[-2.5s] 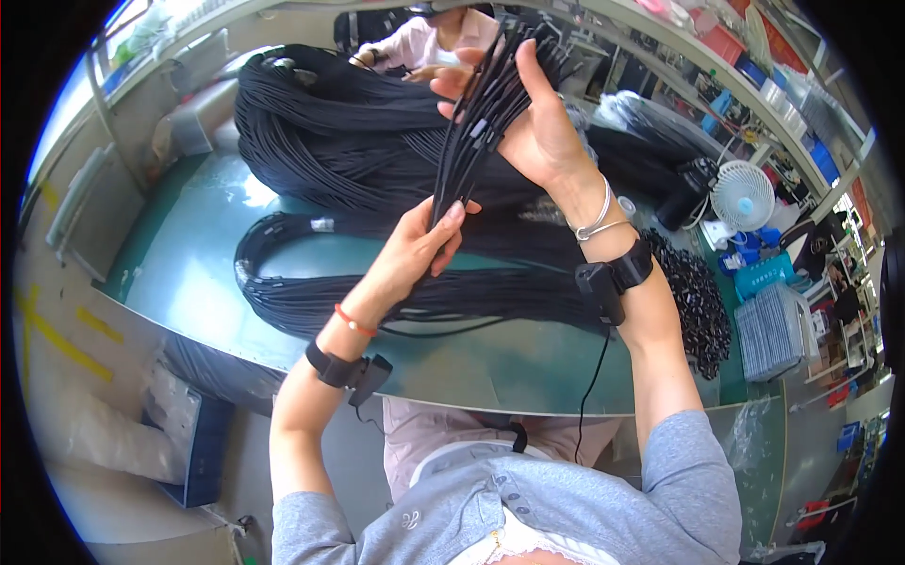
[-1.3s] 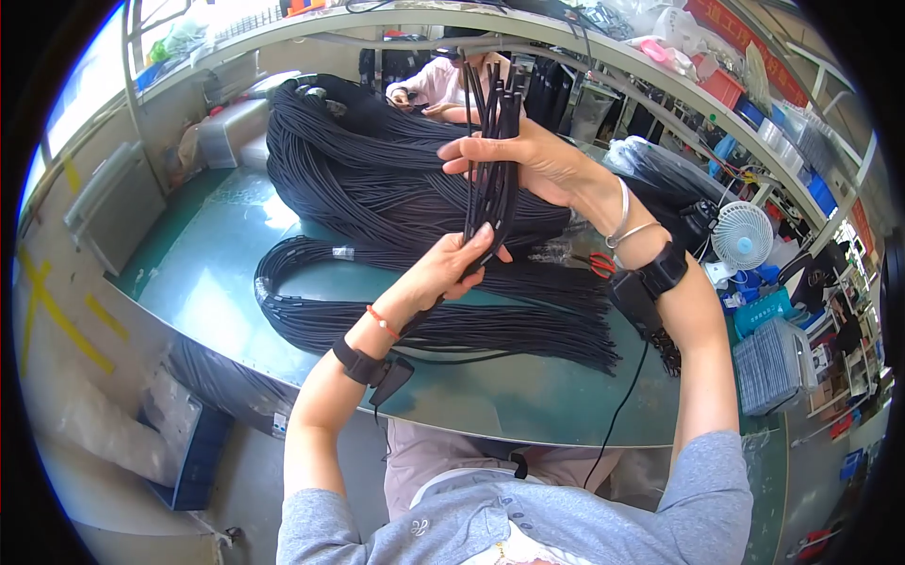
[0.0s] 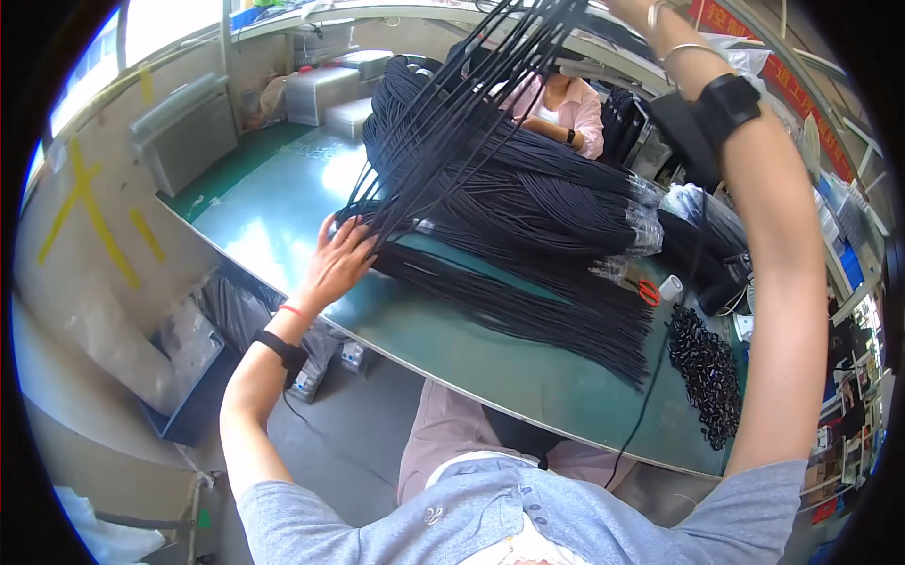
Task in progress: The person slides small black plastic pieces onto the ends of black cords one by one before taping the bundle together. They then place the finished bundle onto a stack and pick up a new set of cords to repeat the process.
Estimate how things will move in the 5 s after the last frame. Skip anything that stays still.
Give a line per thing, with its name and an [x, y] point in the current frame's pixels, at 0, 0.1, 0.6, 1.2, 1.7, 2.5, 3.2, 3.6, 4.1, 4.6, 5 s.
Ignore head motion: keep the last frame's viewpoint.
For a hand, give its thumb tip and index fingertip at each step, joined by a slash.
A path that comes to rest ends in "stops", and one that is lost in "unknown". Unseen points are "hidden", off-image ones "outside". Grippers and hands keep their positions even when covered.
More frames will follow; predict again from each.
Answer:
black cord bundle: [389, 226] [383, 230] [378, 230] [391, 315] [391, 315] [391, 315] [415, 314] [394, 309] [379, 307] [391, 272] [389, 300]
roll of clear tape: [670, 288] [670, 288] [670, 288] [670, 288] [666, 289] [481, 248] [417, 249] [417, 249] [421, 241] [420, 265] [410, 237]
left hand: [388, 250]/[386, 227] [372, 272]/[365, 242] [374, 249]/[380, 242] [426, 285]/[428, 256] [469, 327]/[481, 297] [483, 335]/[490, 305] [404, 296]/[420, 278] [394, 298]/[396, 280] [417, 253]/[412, 241] [416, 270]/[419, 249] [415, 254]/[425, 217]
right hand: outside outside outside/[643, 12] [672, 379]/[662, 361] [663, 280]/[682, 268] [485, 257]/[489, 242] [423, 323]/[437, 296] [431, 307]/[432, 293] [431, 304]/[427, 285] [440, 274]/[426, 256] [428, 299]/[423, 284]

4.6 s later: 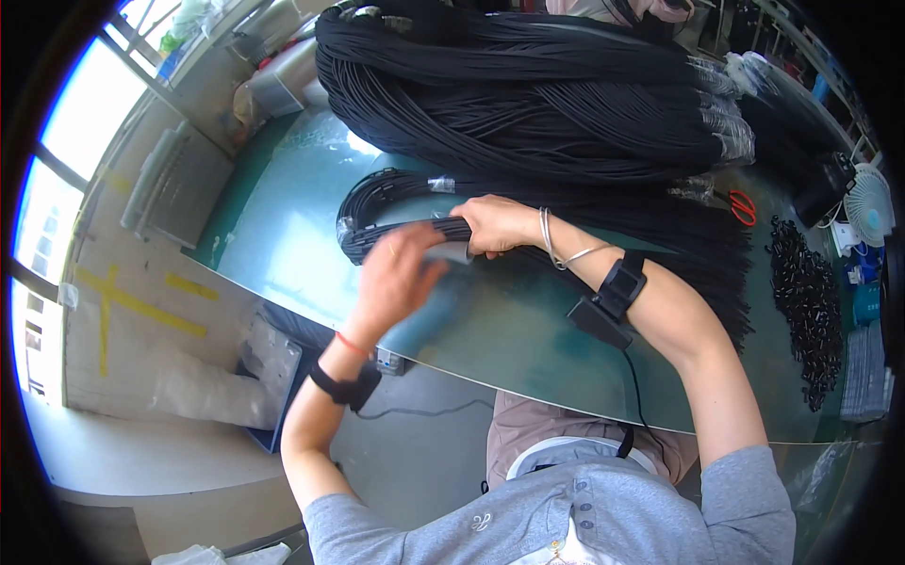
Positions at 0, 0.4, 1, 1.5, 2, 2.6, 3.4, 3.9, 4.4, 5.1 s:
black cord bundle: [438, 232] [446, 262] [426, 254] [427, 257] [407, 269] [421, 273] [435, 280] [447, 288] [465, 267] [403, 232]
roll of clear tape: [444, 251] [420, 223] [431, 297] [412, 224] [417, 239] [420, 290] [720, 182] [768, 200] stops
left hand: [442, 258]/[436, 233] [436, 236]/[428, 192] [430, 303]/[439, 274] [435, 260]/[443, 225] [414, 226]/[409, 201] [428, 296]/[420, 260] [472, 282]/[460, 257] [450, 258]/[439, 276] [438, 325]/[458, 304] [416, 272]/[427, 249]
right hand: [480, 244]/[458, 222] [474, 276]/[464, 260] [469, 277]/[462, 277] [464, 259]/[465, 244] [454, 274]/[451, 261] [453, 303]/[454, 289] [730, 195]/[738, 169] [769, 166]/[785, 153] [449, 198]/[443, 182] [405, 5]/outside

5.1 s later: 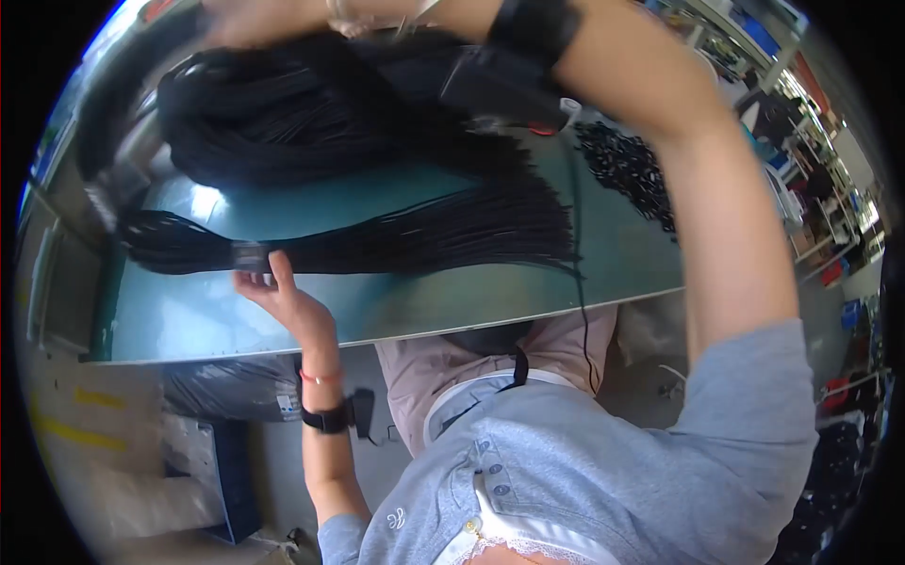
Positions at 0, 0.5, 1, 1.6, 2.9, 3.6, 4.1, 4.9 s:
black cord bundle: [252, 256] [805, 361] hidden hidden hidden hidden hidden hidden
black cord bundle: hidden hidden hidden hidden [294, 185] [287, 293] [348, 292] [432, 220]
clear plastic end wrap: hidden hidden hidden hidden [547, 162] [588, 255] [583, 289] [734, 215]

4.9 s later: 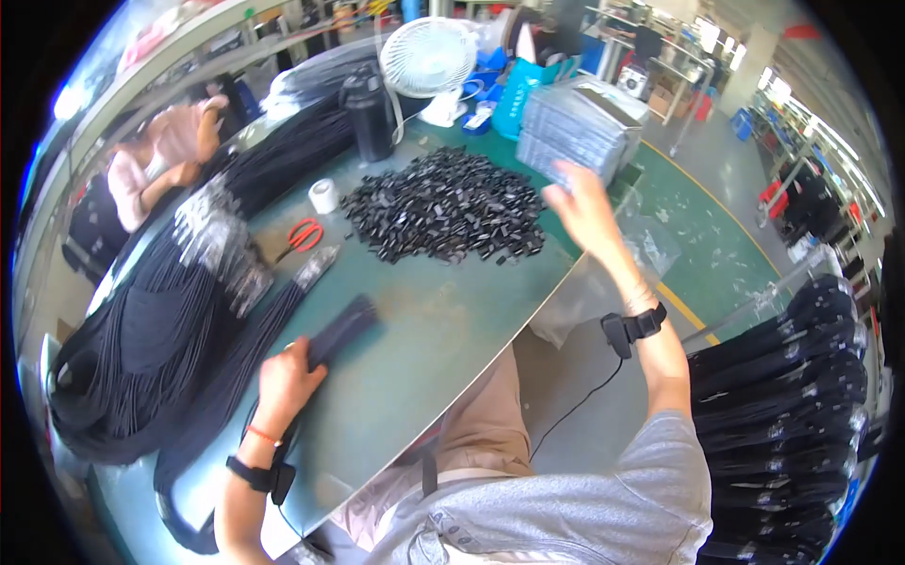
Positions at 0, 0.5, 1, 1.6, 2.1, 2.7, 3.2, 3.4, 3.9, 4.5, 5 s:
black cord bundle: [262, 417] [274, 517] [223, 522] [222, 492] [220, 506] [241, 491] [294, 454] [320, 429] [290, 409] [307, 404] [302, 381]
left hand: [318, 370]/[305, 352] [237, 470]/[225, 463] [171, 502]/[183, 508] [154, 481]/[169, 495] [165, 495]/[156, 484] [164, 490]/[173, 508] [387, 382]/[389, 331] [426, 334]/[417, 275] [355, 356]/[348, 314] [366, 352]/[365, 330] [361, 315]/[365, 313]
right hand: [543, 207]/[556, 174] [428, 432]/[423, 426] [429, 349]/[401, 350] [389, 383]/[332, 345] [239, 537]/[215, 506] [431, 390]/[423, 334] [438, 386]/[451, 295] [442, 362]/[465, 287] [479, 297]/[465, 279] [411, 240]/[349, 263] [369, 259]/[358, 241]

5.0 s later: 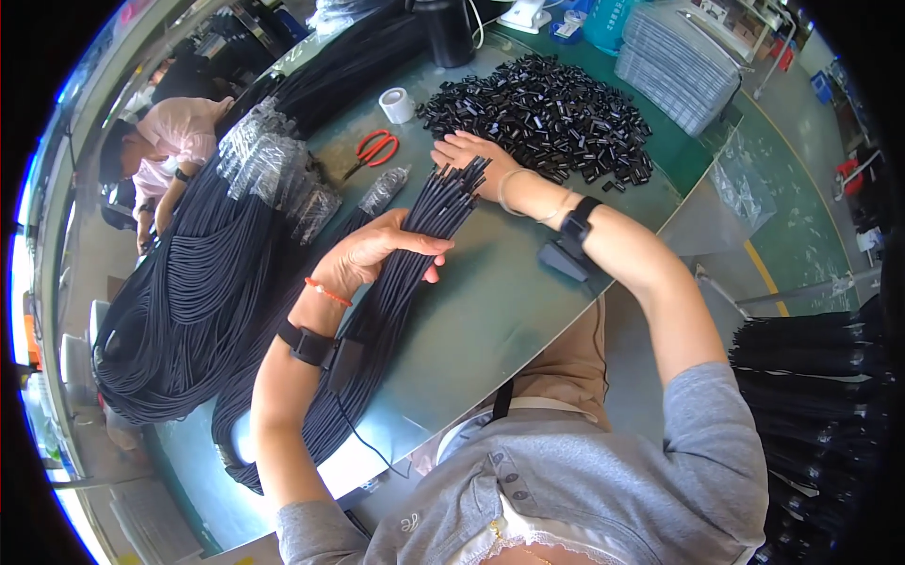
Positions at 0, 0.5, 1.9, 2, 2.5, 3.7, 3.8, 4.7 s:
black cord bundle: [379, 318] [387, 294] [422, 316] [424, 313] [428, 307] stops
small black plastic piece: hidden hidden [491, 244] [486, 260] [466, 318] stops
left hand: [451, 241]/[453, 238] [446, 230]/[443, 223] [481, 257]/[479, 244] [476, 247]/[472, 237] [475, 245]/[472, 239] stops
right hand: [450, 173]/[436, 153] [569, 195]/[565, 176] [504, 243]/[499, 234] [498, 263]/[489, 256] [527, 218]/[516, 212] [508, 203]/[502, 200] [506, 210]/[500, 207] [504, 211]/[498, 206]

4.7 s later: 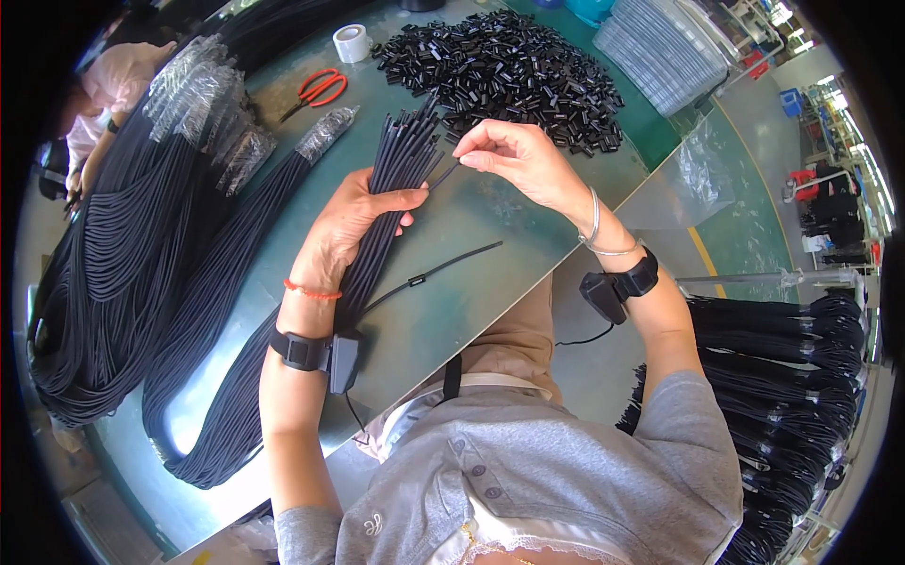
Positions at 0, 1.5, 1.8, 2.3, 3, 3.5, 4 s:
small black plastic piece: [460, 160] [407, 245] stops
small black plastic piece: hidden hidden [463, 172] [439, 200] [406, 240] stops
small black plastic piece: hidden hidden hidden hidden [458, 167] [410, 269] [410, 269]
right hand: [465, 162]/[458, 156] [465, 184]/[455, 170] [470, 178]/[461, 167] [453, 204]/[447, 188] [465, 170]/[453, 159] [487, 155]/[470, 146] [468, 170]/[456, 162]

